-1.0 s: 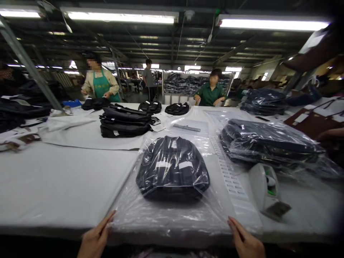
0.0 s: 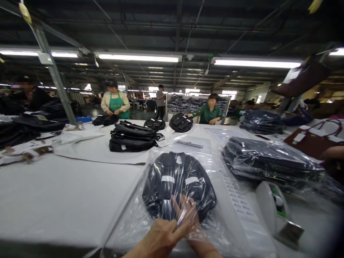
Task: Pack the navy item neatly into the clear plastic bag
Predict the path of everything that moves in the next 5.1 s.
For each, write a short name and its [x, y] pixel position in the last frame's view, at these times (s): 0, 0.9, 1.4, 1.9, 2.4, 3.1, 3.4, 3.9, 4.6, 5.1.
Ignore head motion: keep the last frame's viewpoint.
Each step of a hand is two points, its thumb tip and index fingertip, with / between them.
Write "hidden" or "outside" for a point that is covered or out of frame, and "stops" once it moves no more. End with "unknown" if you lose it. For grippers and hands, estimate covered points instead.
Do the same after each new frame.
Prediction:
navy backpack: [179, 186] [178, 180] [178, 178] [178, 177] [178, 176] [176, 176] [176, 178] stops
clear plastic bag: [178, 198] [177, 193] [177, 193] [177, 190] [178, 189] [176, 187] [176, 189] stops
left hand: [177, 231]/[190, 220] [179, 257]/[189, 229] [171, 211]/[182, 195] [164, 209]/[175, 209] [164, 212]/[174, 213] [162, 214]/[170, 215] [163, 216]/[171, 208] [160, 217]/[168, 216] [155, 253]/[165, 221] [162, 219]/[165, 222]
right hand: [177, 206]/[172, 196] [216, 235]/[211, 228] [194, 203]/[189, 196] [193, 214]/[188, 204] [194, 212]/[187, 208] [192, 213]/[188, 213] [192, 216]/[186, 211] [197, 218]/[191, 219] [198, 234]/[196, 231] [198, 231]/[196, 226]

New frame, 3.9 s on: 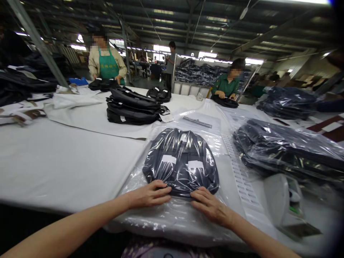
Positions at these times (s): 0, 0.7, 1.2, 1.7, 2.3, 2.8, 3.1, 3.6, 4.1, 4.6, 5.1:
clear plastic bag: [180, 175] [180, 174] [179, 175] [180, 174] [181, 163] [181, 163] [180, 162] [184, 160] [179, 159] stops
left hand: [160, 200]/[168, 201] [153, 235]/[165, 204] [162, 202]/[165, 204] [162, 205]/[162, 207] [170, 176]/[166, 185] [170, 171]/[167, 175] [170, 170]/[167, 177] [173, 166]/[166, 178] [173, 168]/[168, 177] stops
right hand: [200, 206]/[193, 205] [199, 219]/[196, 215] [200, 218]/[197, 212] [207, 218]/[200, 213] [203, 178]/[201, 188] [215, 167]/[213, 175] [218, 222]/[222, 193] [237, 178]/[230, 183] [214, 170]/[215, 176] [213, 187]/[207, 184] [176, 175]/[174, 160]

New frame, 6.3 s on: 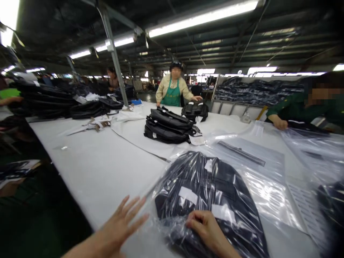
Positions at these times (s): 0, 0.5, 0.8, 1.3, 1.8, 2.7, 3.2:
navy backpack: [207, 204] [210, 204] [207, 208] [207, 207] [205, 202] [205, 202] [202, 199]
left hand: outside/[151, 218] [150, 202]/[155, 215] [157, 200]/[156, 207] [215, 236]/[204, 231] [217, 255]/[222, 211] [216, 229]/[204, 232] [217, 220]/[206, 225]
right hand: [190, 225]/[190, 232] [190, 223]/[192, 230] [191, 215]/[190, 224] [196, 220]/[197, 226] [225, 208]/[221, 195] outside [250, 232]/[249, 246]

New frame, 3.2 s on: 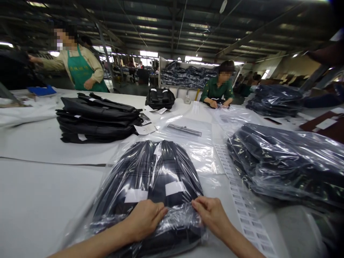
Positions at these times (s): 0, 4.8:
navy backpack: [150, 195] [146, 200]
clear plastic bag: [150, 196] [146, 202]
left hand: [167, 209]/[158, 220] [166, 234]/[184, 225]

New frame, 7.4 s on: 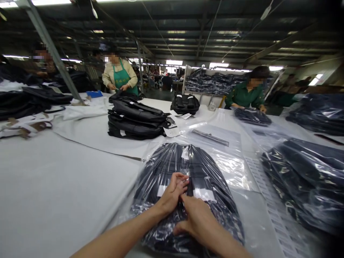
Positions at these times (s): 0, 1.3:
left hand: [184, 182]/[184, 178] [150, 202]/[141, 215]
right hand: [178, 237]/[180, 208] [173, 217]/[178, 223]

